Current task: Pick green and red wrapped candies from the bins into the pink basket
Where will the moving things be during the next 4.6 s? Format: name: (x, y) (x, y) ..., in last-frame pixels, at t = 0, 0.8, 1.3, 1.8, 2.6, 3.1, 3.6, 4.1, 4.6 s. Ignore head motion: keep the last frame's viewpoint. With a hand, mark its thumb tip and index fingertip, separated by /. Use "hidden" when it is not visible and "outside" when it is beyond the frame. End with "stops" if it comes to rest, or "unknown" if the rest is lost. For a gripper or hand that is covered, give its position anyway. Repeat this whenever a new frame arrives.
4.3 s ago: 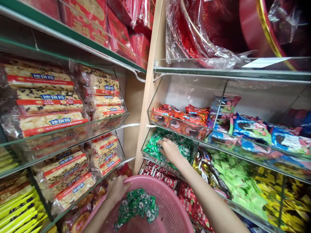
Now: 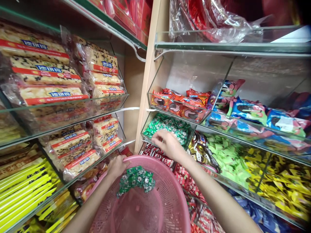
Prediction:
pink plastic basket: (139, 199) (139, 201) (137, 188) (141, 184) (140, 189) (135, 195) (138, 183) (143, 181) (144, 186)
green wrapped candy: hidden hidden hidden (164, 126) (143, 151) (148, 172) hidden hidden hidden
right hand: (153, 141)/(153, 143) (150, 172)/(149, 175) (151, 173)/(149, 174) (166, 133)/(164, 130) (149, 151)/(148, 151) (151, 173)/(147, 172) (150, 172)/(148, 169) (161, 133)/(159, 131) (158, 132)/(156, 130)

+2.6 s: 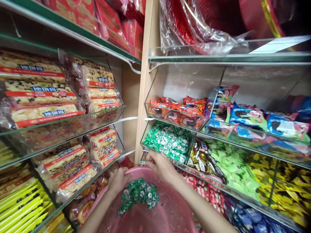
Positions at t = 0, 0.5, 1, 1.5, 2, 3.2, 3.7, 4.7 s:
pink plastic basket: (142, 206) (137, 214) (139, 199) (145, 196) (146, 202) (142, 204) (144, 203) (145, 215)
green wrapped candy: (143, 163) (150, 185) hidden hidden hidden hidden hidden hidden
right hand: (149, 162)/(148, 162) (153, 186)/(149, 185) (151, 185)/(149, 182) (161, 142)/(159, 140) (158, 142)/(155, 139) (157, 180)/(152, 176) (156, 143)/(159, 142) (152, 184)/(155, 190)

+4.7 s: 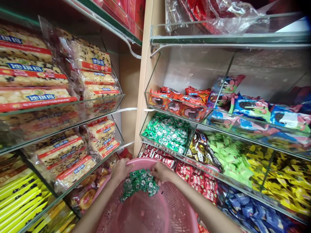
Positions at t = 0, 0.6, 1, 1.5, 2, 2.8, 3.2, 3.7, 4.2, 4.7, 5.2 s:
pink plastic basket: (144, 201) (144, 201) (141, 197) (141, 187) (144, 186) (144, 201) (144, 204) (141, 184) (143, 181) (144, 176) (145, 176)
green wrapped candy: hidden hidden hidden hidden hidden (172, 126) (149, 165) hidden hidden hidden hidden

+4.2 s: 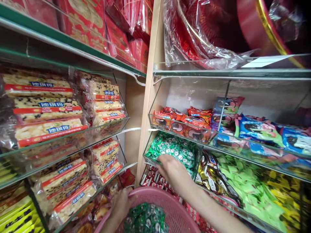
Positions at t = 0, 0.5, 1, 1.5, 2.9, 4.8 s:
pink plastic basket: (148, 214) (149, 207) (151, 206) (148, 224) outside hidden
right hand: (160, 167)/(159, 167) (170, 148)/(166, 146) (160, 145)/(159, 139) (158, 155)/(157, 147) unknown

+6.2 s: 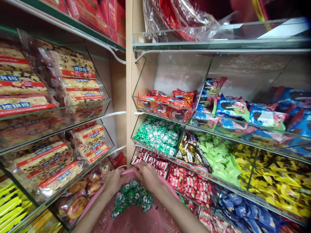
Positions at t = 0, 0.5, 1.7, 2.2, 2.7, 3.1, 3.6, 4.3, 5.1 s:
pink plastic basket: (134, 206) (136, 204) (135, 214) (134, 215) (135, 215) (135, 214) (135, 203) (137, 201) (138, 210)
green wrapped candy: hidden (157, 139) (141, 176) (137, 176) (137, 179) (139, 181) hidden hidden hidden
right hand: (136, 171)/(135, 170) (157, 143)/(157, 138) (144, 174)/(144, 178) (138, 175)/(137, 178) (138, 179)/(139, 182) (138, 182)/(140, 182) (138, 175)/(137, 177) (149, 141)/(151, 135) (137, 165)/(138, 171)

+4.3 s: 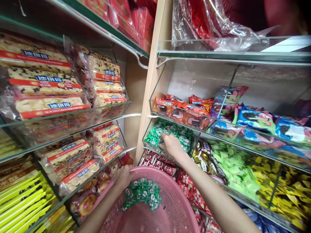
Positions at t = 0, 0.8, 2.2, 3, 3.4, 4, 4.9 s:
pink plastic basket: (145, 205) (146, 215) (147, 202) (145, 216) (144, 212) (146, 206) (142, 218)
right hand: (161, 145)/(162, 139) (148, 167)/(148, 174) (169, 146)/(168, 147) (141, 180)/(140, 181) (137, 182)/(137, 181) (175, 143)/(175, 145) (140, 181)/(141, 178)

